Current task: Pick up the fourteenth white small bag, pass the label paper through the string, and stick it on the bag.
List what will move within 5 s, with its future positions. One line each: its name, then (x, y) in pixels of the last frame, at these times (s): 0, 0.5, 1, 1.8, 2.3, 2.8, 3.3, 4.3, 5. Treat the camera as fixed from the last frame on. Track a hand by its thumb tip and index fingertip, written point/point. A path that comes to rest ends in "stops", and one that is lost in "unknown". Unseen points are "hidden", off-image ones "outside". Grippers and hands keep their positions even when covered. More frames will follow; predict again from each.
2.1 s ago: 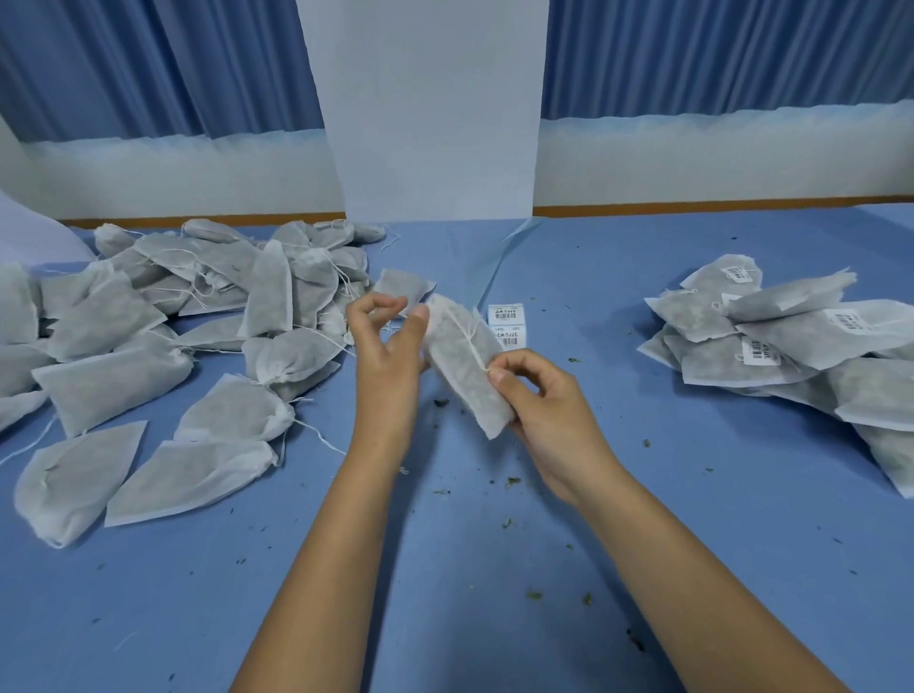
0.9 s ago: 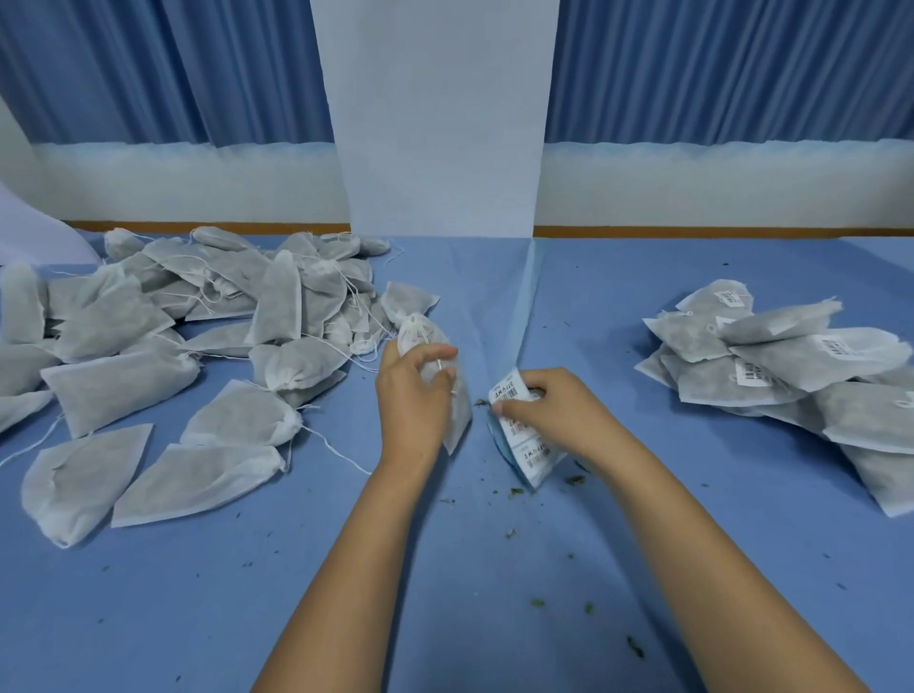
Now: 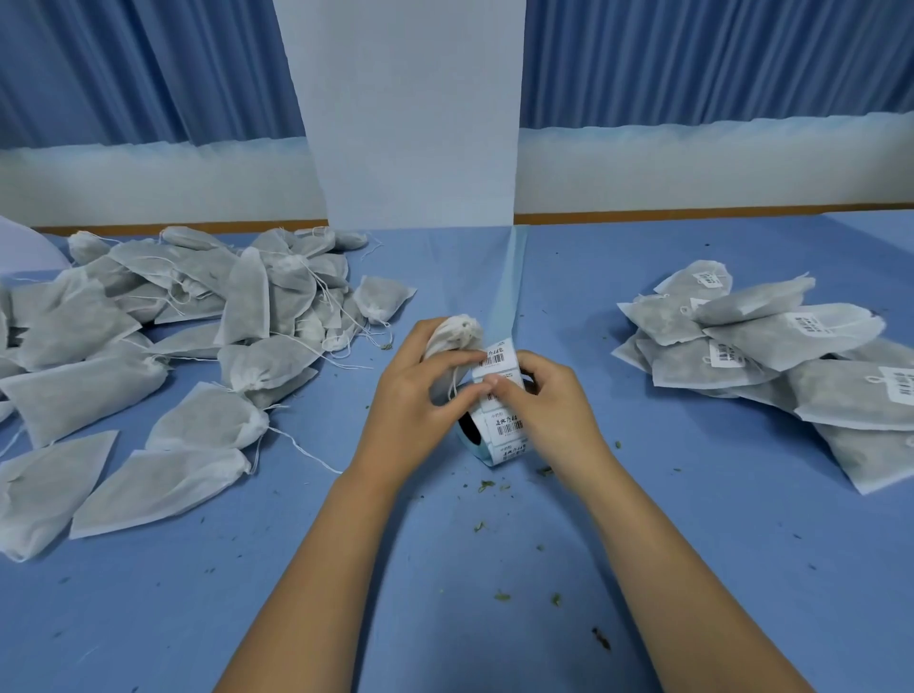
small white drawstring bag: (453, 347) (446, 351) (427, 339) (443, 343) (396, 348) (476, 408) (477, 413) (709, 403) (777, 336)
white barcode label: (497, 359) (487, 366) (463, 347) (493, 350) (507, 339) (468, 351) (473, 361) (756, 376) hidden
left hand: (484, 374)/(480, 350) (471, 373)/(476, 363) (442, 348)/(453, 350) (470, 355)/(476, 344) (376, 309)/(388, 281) (487, 392)/(492, 340) (469, 366)/(483, 310) (762, 385)/(750, 411) (771, 407)/(807, 417)
right hand: (489, 372)/(478, 367) (489, 375)/(485, 400) (495, 377)/(475, 387) (475, 357)/(480, 357) (504, 344)/(514, 339) (482, 346)/(471, 344) (472, 367)/(479, 349) (778, 424)/(749, 423) (738, 417)/(732, 397)

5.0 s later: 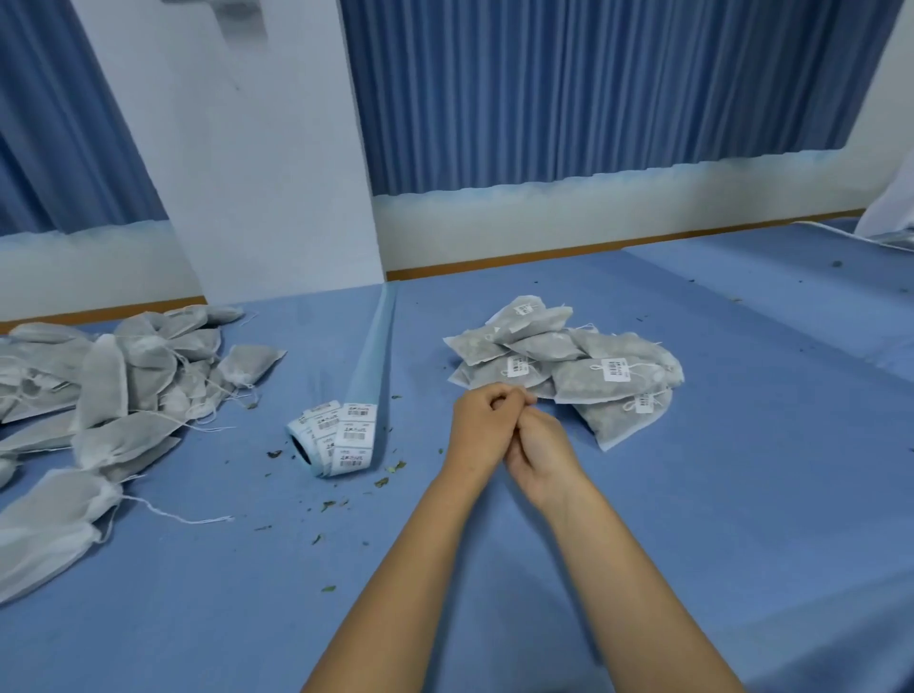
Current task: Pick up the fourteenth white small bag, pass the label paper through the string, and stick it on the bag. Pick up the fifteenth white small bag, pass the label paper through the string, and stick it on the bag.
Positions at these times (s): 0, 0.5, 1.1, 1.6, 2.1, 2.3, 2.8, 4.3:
small white drawstring bag: (57, 502) (57, 502) (59, 509) (156, 531) (226, 506) (228, 506) (243, 494) (227, 529)
left hand: (516, 399)/(536, 402) (161, 481)/(164, 453) (188, 448)/(202, 444) (268, 424)/(269, 436) (257, 421)/(263, 407) (282, 437)/(288, 418) (275, 429)/(277, 427) (276, 439)/(269, 426)
right hand: (495, 410)/(485, 396) (238, 500)/(217, 489) (201, 489)/(210, 437) (311, 403)/(296, 407) (281, 433)/(273, 434) (282, 426)/(277, 429) (296, 425)/(294, 435) (334, 396)/(319, 403)

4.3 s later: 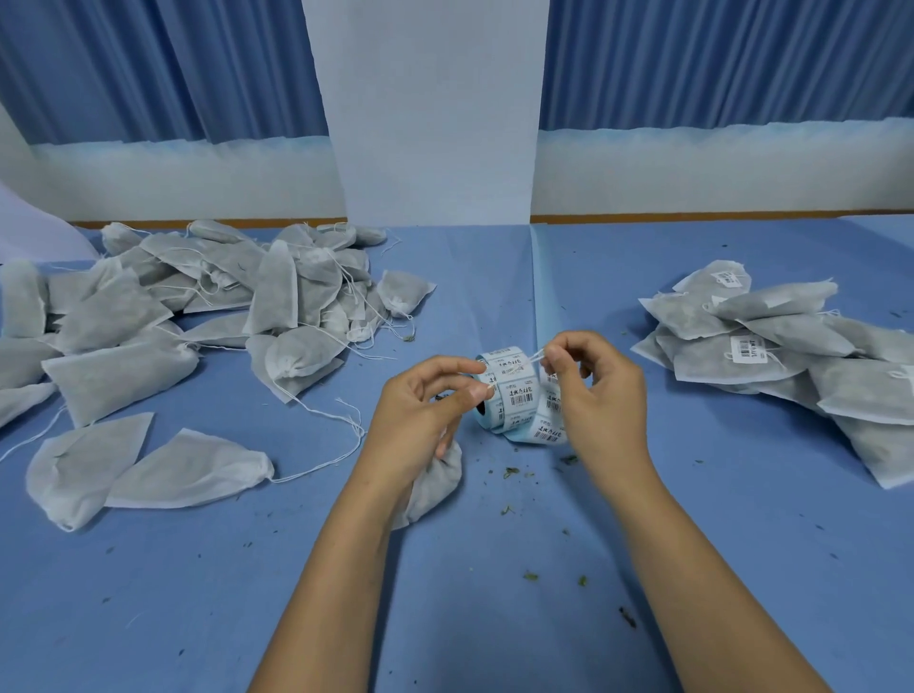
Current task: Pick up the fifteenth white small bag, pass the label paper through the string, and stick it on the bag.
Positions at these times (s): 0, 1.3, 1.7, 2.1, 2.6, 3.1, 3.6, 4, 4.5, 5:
small white drawstring bag: (433, 483) (436, 409) (457, 380) (436, 344) (486, 335) (494, 346) (405, 339) (474, 414) (483, 413) (510, 416)
white barcode label: hidden hidden hidden hidden (530, 355) (515, 377) (446, 340) (496, 395) (512, 402) (500, 359)
left hand: (483, 388)/(482, 373) (403, 348)/(418, 356) (414, 341)/(392, 312) (442, 340)/(450, 311) (511, 360)/(507, 335) (510, 368)/(517, 363) (417, 330)/(430, 324) (486, 375)/(498, 388) (501, 374)/(513, 374) (515, 403)/(524, 361)
right hand: (551, 350)/(543, 356) (465, 399)/(464, 408) (482, 382)/(480, 391) (566, 340)/(561, 354) (550, 372)/(544, 377) (527, 381)/(513, 380) (538, 376)/(533, 375) (532, 349)/(530, 359) (513, 378)/(519, 388) (527, 365)/(526, 360)

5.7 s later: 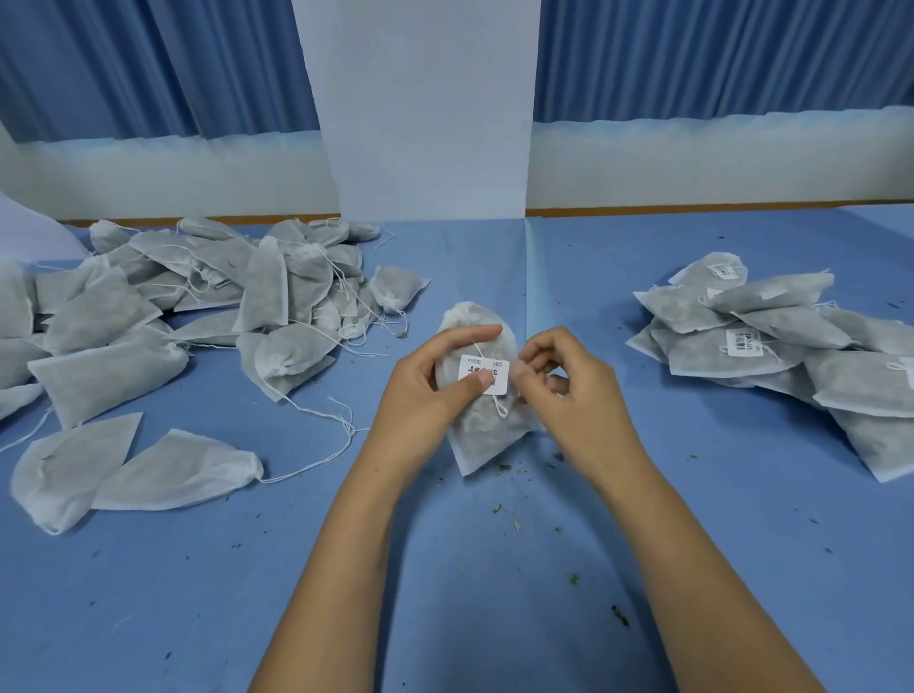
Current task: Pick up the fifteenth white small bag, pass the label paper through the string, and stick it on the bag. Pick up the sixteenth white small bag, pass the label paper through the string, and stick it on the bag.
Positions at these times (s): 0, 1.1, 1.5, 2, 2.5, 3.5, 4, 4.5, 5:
small white drawstring bag: (486, 400) outside (903, 313) stops
small white drawstring bag: (176, 473) (176, 473) (176, 473) (176, 473) (176, 473) (476, 415) (482, 426) (482, 426) (484, 436)
white barcode label: (484, 374) (846, 304) outside stops
left hand: (495, 376)/(501, 330) (854, 316)/(789, 301) (831, 368)/(830, 362) (449, 374)/(466, 385) (263, 467)/(275, 458) (525, 400)/(519, 411) (502, 393)/(513, 377) (519, 395)/(526, 395) (508, 382)/(512, 389)
right hand: (507, 367)/(515, 364) (896, 355)/(883, 352) (804, 368)/(810, 356) (458, 395)/(443, 383) (300, 461)/(300, 465) (589, 332)/(583, 345) (529, 392)/(528, 397) (540, 373)/(545, 383) (516, 383)/(527, 390)

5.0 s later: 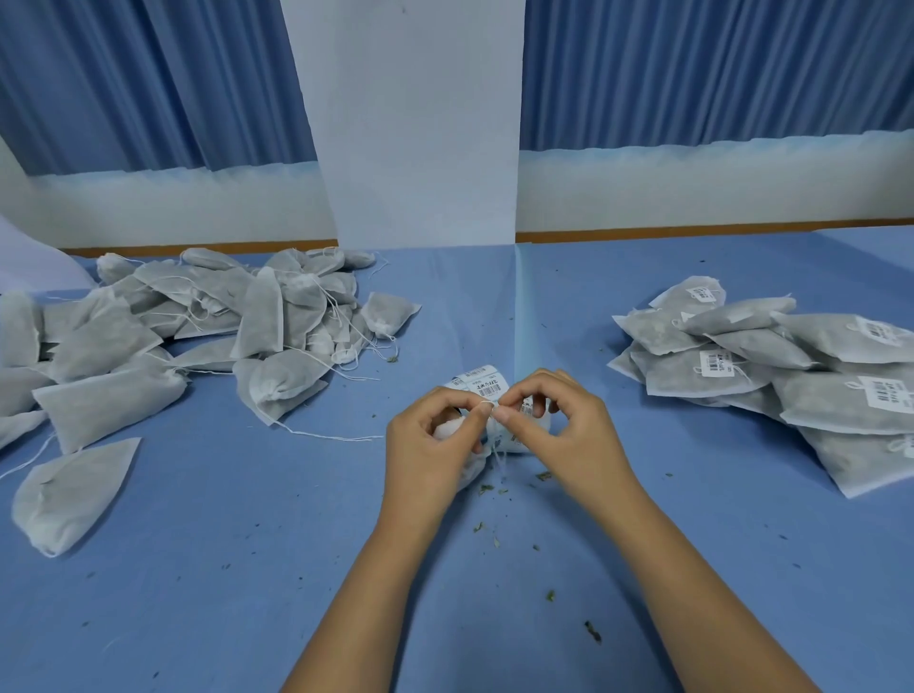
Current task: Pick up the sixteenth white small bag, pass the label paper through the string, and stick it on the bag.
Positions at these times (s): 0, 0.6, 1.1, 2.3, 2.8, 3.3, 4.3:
small white drawstring bag: (467, 457) (471, 464) (471, 467) (458, 436) (473, 444) (433, 371) (412, 423)
roll of barcode labels: (493, 400) (493, 400) (493, 400) (493, 400) (493, 400) (486, 402) (473, 402)
white barcode label: hidden hidden hidden hidden hidden (519, 391) (409, 380)
left hand: (486, 405)/(488, 412) (488, 409)/(500, 419) (491, 409)/(504, 418) (417, 377)/(435, 396) (463, 401)/(475, 385) (424, 401)/(445, 360) (381, 380)/(394, 375)
right hand: (492, 406)/(502, 413) (483, 412)/(499, 403) (510, 394)/(507, 400) (470, 428)/(466, 431) (485, 416)/(482, 420) (527, 412)/(521, 413) (504, 418)/(503, 412)

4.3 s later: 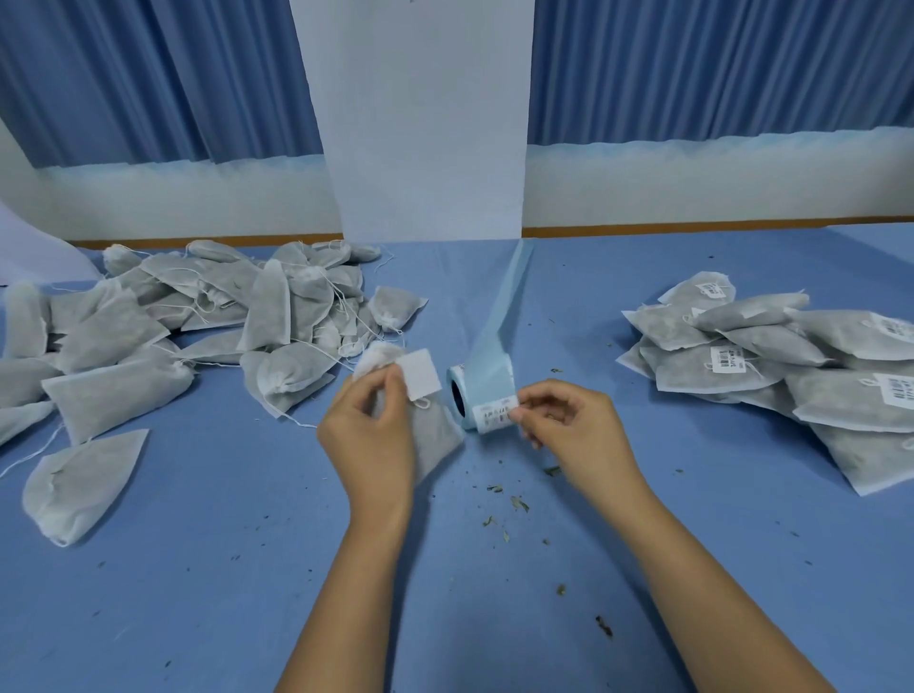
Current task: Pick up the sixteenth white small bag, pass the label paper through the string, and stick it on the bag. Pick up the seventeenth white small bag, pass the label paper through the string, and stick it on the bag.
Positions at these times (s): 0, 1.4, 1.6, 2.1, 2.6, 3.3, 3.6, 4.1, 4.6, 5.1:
small white drawstring bag: (418, 417) (475, 446) (486, 446) (500, 454) (501, 440) (679, 443) (783, 347) (755, 492) stops
small white drawstring bag: (269, 397) (269, 397) (269, 397) (269, 397) (269, 397) (269, 397) (269, 397) (269, 397) (269, 397) (324, 366)
small white drawstring bag: (294, 369) (294, 369) (294, 369) (294, 369) (294, 369) (294, 369) (294, 369) (294, 369) (294, 369) (269, 398)
white barcode label: (418, 373) (525, 410) (499, 397) (494, 411) (508, 404) (705, 417) (830, 330) hidden hidden hidden
left hand: (391, 373)/(404, 368) (469, 409)/(475, 397) (470, 428)/(493, 387) (504, 433)/(513, 384) (511, 414)/(506, 359) (708, 414)/(674, 372) (787, 358)/(710, 334) (710, 380)/(717, 378) (352, 398)/(333, 388) (375, 377)/(394, 373)
right hand: (514, 412)/(514, 406) (537, 404)/(511, 401) (520, 401)/(514, 400) (508, 421)/(502, 411) (501, 413)/(519, 387) (719, 440)/(705, 445) (810, 385)/(793, 379) (687, 393)/(674, 386) (425, 442)/(413, 442) (408, 432)/(404, 400)

